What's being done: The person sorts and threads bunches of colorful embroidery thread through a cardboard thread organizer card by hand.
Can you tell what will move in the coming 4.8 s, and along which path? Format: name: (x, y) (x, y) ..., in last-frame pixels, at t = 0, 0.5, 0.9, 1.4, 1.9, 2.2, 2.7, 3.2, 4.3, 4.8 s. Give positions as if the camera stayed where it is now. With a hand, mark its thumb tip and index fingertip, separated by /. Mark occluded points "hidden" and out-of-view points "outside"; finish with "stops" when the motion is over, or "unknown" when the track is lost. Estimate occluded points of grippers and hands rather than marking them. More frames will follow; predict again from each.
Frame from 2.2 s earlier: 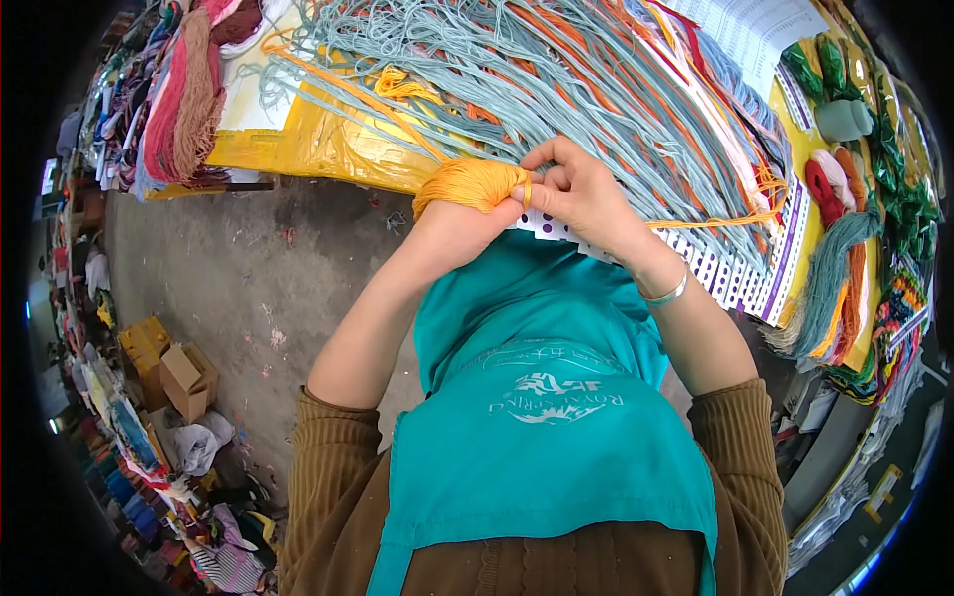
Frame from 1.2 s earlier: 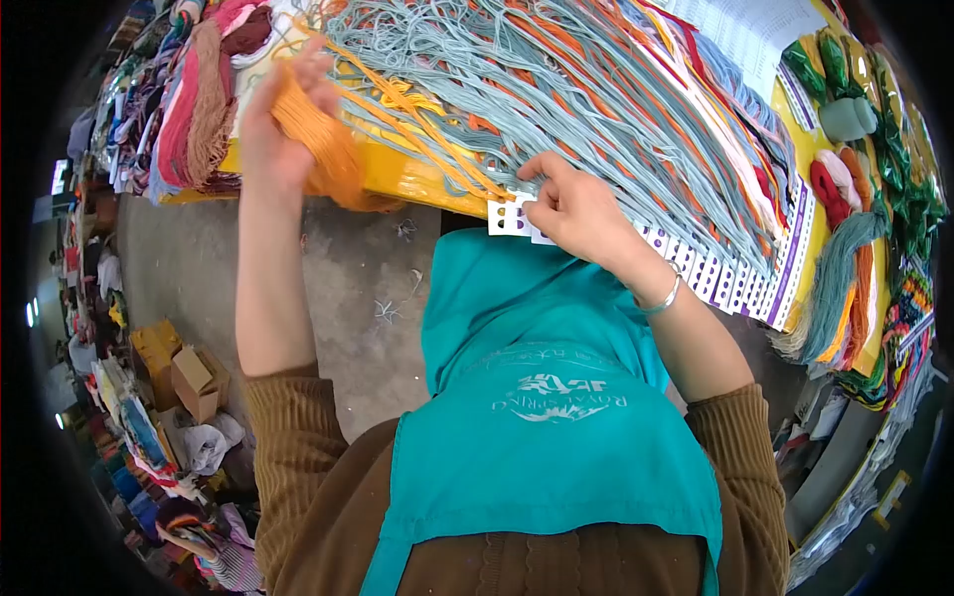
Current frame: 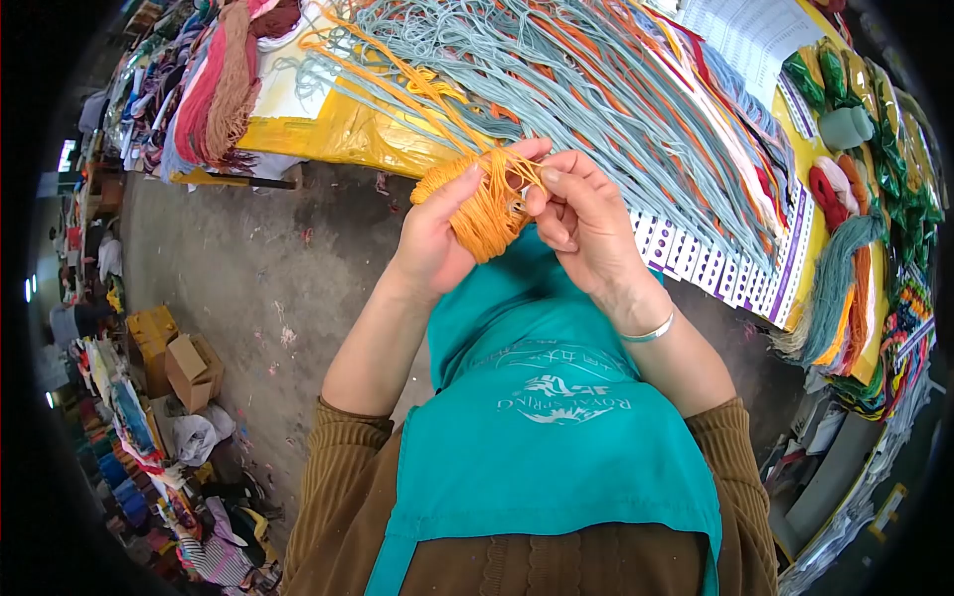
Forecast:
large orange thread bundle: (477, 206) (468, 183) (464, 177) (460, 176) (451, 199) (358, 213) (274, 281) (469, 214) (499, 186) (479, 180)
orange thread strand: (525, 168) (522, 167) (522, 167) (520, 165) (516, 171) (632, 165) (868, 252) (715, 224) (708, 220) (704, 220)
left hand: (473, 160)/(532, 144) (501, 171)/(521, 142) (510, 174)/(522, 144) (514, 174)/(522, 139) (452, 174)/(477, 182) (248, 184)/(247, 197) (181, 281)/(183, 244) (534, 215)/(544, 203) (555, 195)/(559, 190) (520, 185)/(525, 197)
right hand: (552, 173)/(549, 174) (549, 169)/(542, 174) (544, 172)/(539, 174) (531, 181)/(532, 180) (548, 183)/(545, 185) (774, 102)/(771, 130) unknown

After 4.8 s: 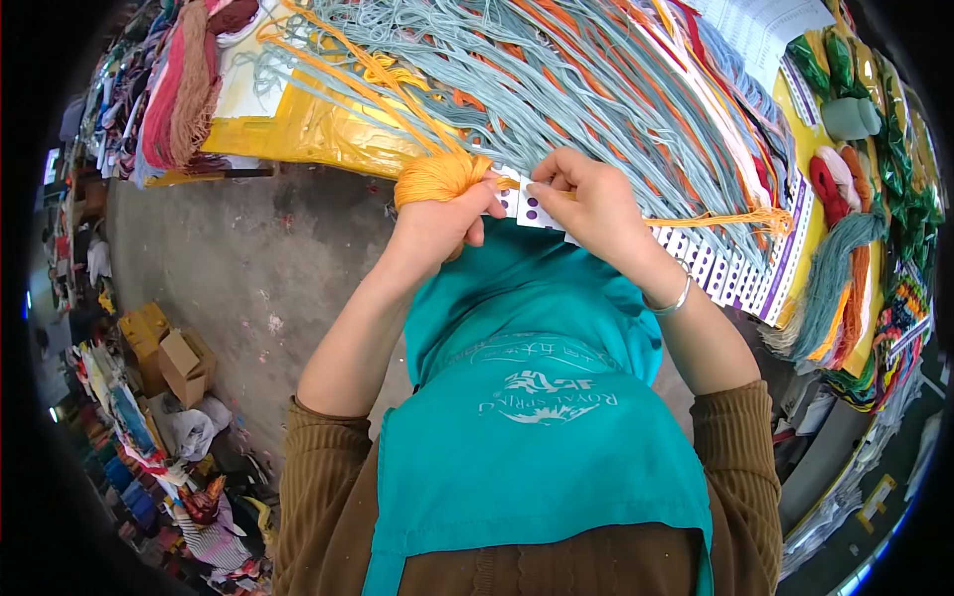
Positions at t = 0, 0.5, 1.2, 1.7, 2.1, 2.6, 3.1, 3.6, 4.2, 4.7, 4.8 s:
large orange thread bundle: (440, 179) (465, 187) (382, 203) (332, 136) (415, 218) (444, 221) (424, 190) (421, 185) stops
orange thread strand: (693, 222) (691, 222) (461, 156) (423, 124) hidden hidden hidden hidden hidden hidden hidden
left hand: (486, 182)/(491, 194) (524, 198)/(524, 215) (375, 115)/(354, 139) (302, 77)/(358, 57) (393, 160)/(475, 131) (433, 168)/(507, 146) (464, 178)/(481, 139) (466, 185)/(484, 139) (471, 185)/(487, 143) stops
right hand: (536, 194)/(545, 186) (525, 187)/(542, 177) (549, 191)/(545, 166) (545, 193)/(541, 173) (452, 189)/(448, 189) (491, 193)/(489, 194) (514, 189)/(513, 190) (514, 185)/(512, 189) (501, 199)/(495, 201) (510, 189)/(505, 194) (510, 189)/(504, 191)

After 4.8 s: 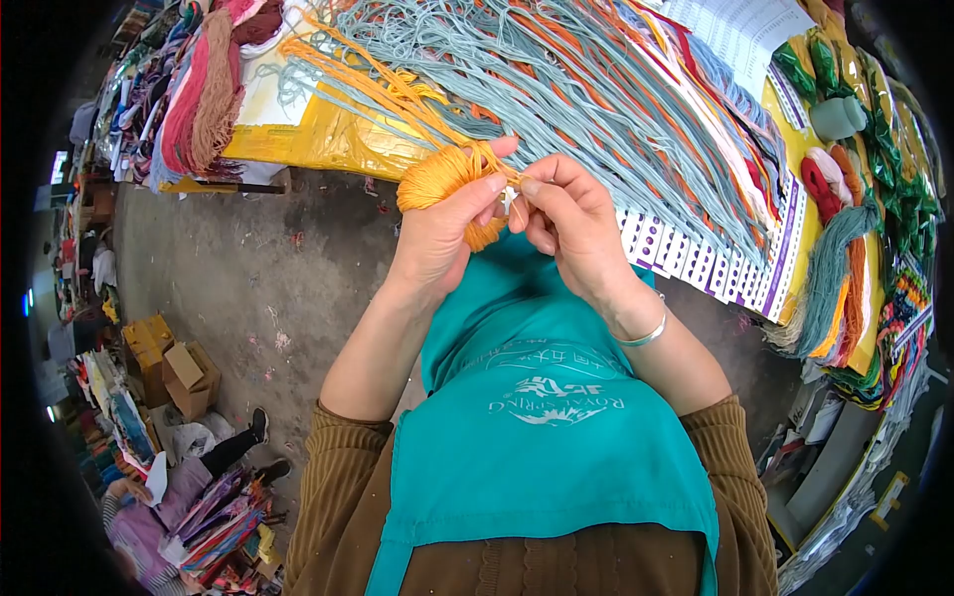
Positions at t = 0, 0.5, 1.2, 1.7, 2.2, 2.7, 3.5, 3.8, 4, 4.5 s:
large orange thread bundle: (444, 179) (464, 192) (458, 190) (439, 175) (445, 180) (357, 235) (482, 235) (493, 220) (493, 207) (499, 193)
orange thread strand: (508, 173) (504, 162) (509, 160) (509, 170) (524, 172) (722, 194) (727, 246) (718, 245) stops
left hand: (497, 177)/(506, 145) (456, 151)/(508, 137) (465, 154)/(500, 136) (480, 166)/(506, 146) (496, 176)/(519, 163) (229, 232)/(230, 248) (552, 232)/(561, 225) (557, 212)/(560, 212) (554, 206)/(552, 199) (554, 204)/(549, 201)
right hand: (529, 184)/(524, 186) (499, 174)/(494, 175) (522, 171)/(518, 169) (524, 189)/(529, 192) (536, 194)/(539, 189) (895, 164)/(894, 191) (593, 245)/(580, 213) (590, 216)/(586, 211) (587, 193)/(587, 192) (579, 197)/(580, 196)

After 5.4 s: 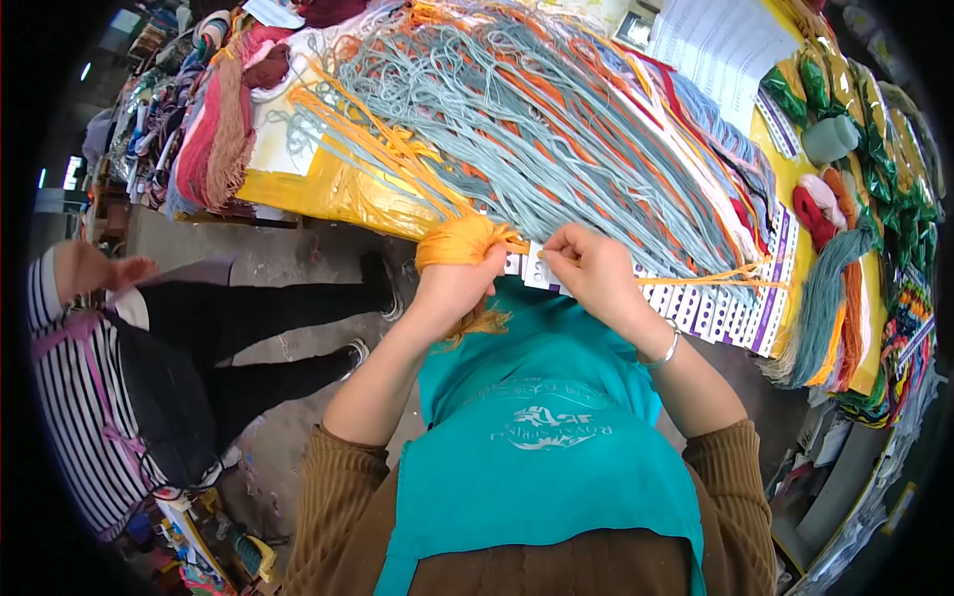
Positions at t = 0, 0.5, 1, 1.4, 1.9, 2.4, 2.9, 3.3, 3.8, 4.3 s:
large orange thread bundle: (461, 241) (469, 249) (482, 254) (395, 270) (318, 185) (402, 264) (471, 275) (470, 248) stops
orange thread strand: (693, 280) (691, 282) (700, 280) (471, 230) (411, 173) hidden hidden hidden hidden hidden
orange thread strand: hidden hidden hidden hidden hidden hidden (510, 233) (525, 231) (528, 239) (528, 241)
left hand: (506, 248)/(507, 258) (531, 247)/(525, 270) (555, 259)/(551, 255) (400, 205)/(389, 221) (288, 101)/(305, 99) (376, 219)/(444, 174) (474, 238)/(514, 208) (511, 246)/(514, 202) (522, 245)/(521, 201) (522, 243)/(521, 201)
right hand: (549, 257)/(555, 254) (540, 260)/(554, 248) (547, 253)/(552, 241) (549, 256)/(558, 235) (549, 254)/(555, 235) (505, 252)/(503, 237) (537, 252)/(534, 253) (549, 247)/(551, 247) stops

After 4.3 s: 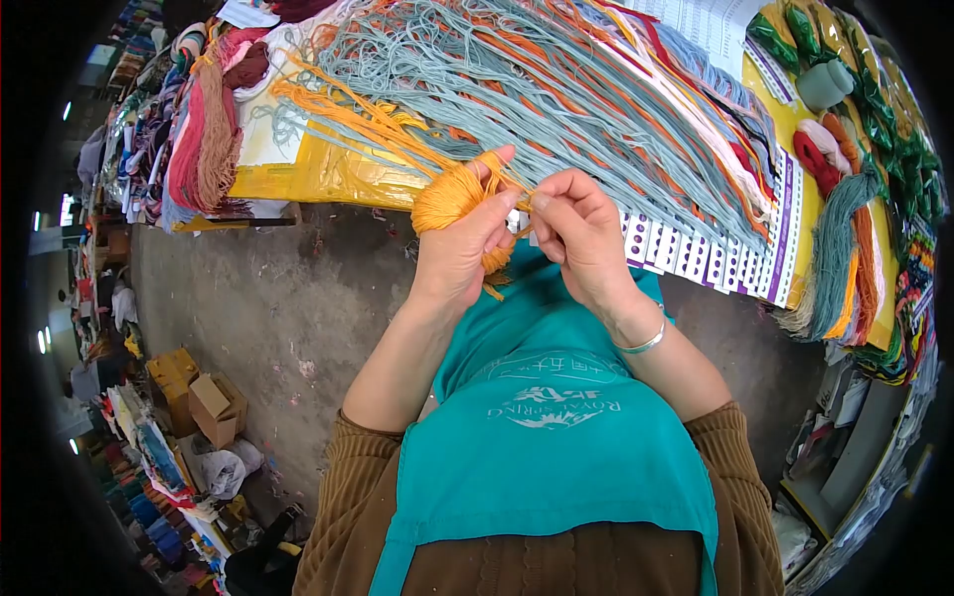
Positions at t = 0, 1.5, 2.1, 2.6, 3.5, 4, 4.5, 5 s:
large orange thread bundle: (455, 203) (432, 248) (286, 312) (409, 273) (493, 223) (494, 215) (491, 208) (503, 209)
orange thread strand: (520, 191) (528, 196) (824, 222) (727, 223) (716, 225) stops
left hand: (513, 192)/(509, 152) (399, 199)/(410, 210) (171, 324)/(172, 321) (463, 263)/(486, 217) (552, 223)/(551, 213) (551, 219)/(549, 211) (539, 208)/(539, 224) (549, 209)/(550, 238)
right hand: (539, 197)/(541, 196) (599, 156)/(586, 170) unknown

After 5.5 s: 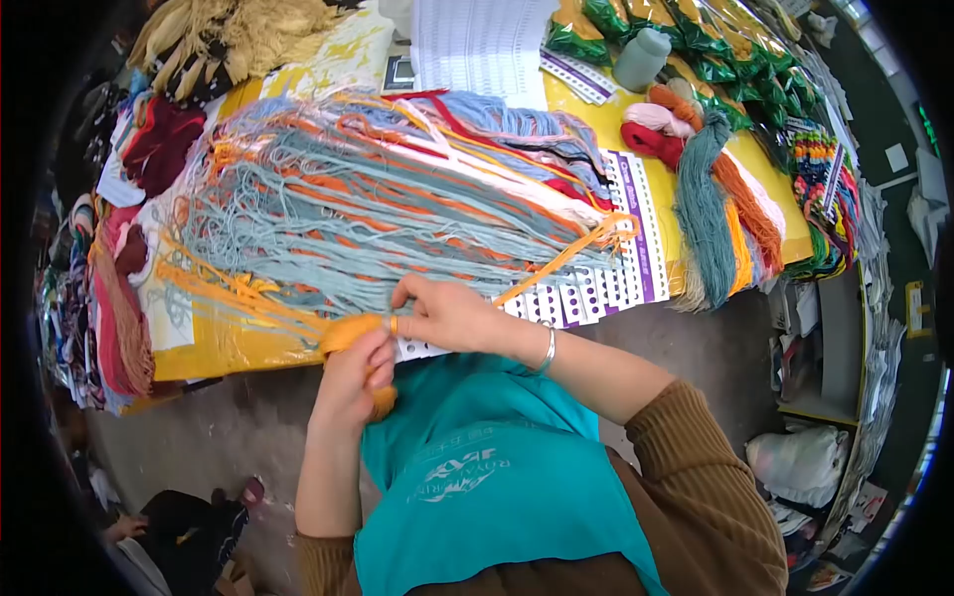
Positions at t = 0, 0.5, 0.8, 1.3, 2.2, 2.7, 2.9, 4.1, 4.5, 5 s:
large orange thread bundle: (352, 337) (203, 356) (207, 345) (268, 328) (482, 244) (649, 127) (633, 128) (634, 163) (598, 169) (609, 166)
orange thread strand: (555, 265) (255, 309) hidden hidden hidden hidden hidden hidden hidden hidden
bunch of red, pink, rust, teal and beige skeins: (695, 164) (695, 164) (695, 164) (695, 166) (741, 191) (736, 187) (740, 186) (737, 156) (716, 151) (680, 156)
dusty pink thread skein: hidden hidden hidden hidden (676, 129) (676, 129) (677, 131) (699, 123) hidden hidden
left hand: (380, 329)/(383, 343) (128, 285)/(137, 284) (125, 308)/(135, 264) (175, 268)/(197, 232) unknown
right hand: (393, 325)/(404, 302) (407, 336)/(403, 306) (641, 171)/(668, 123) (677, 161)/(673, 117) (760, 159)/(752, 156) (755, 162)/(749, 155) (760, 165)/(754, 158) (720, 159)/(742, 134) (742, 140)/(741, 128) (707, 149)/(703, 142)

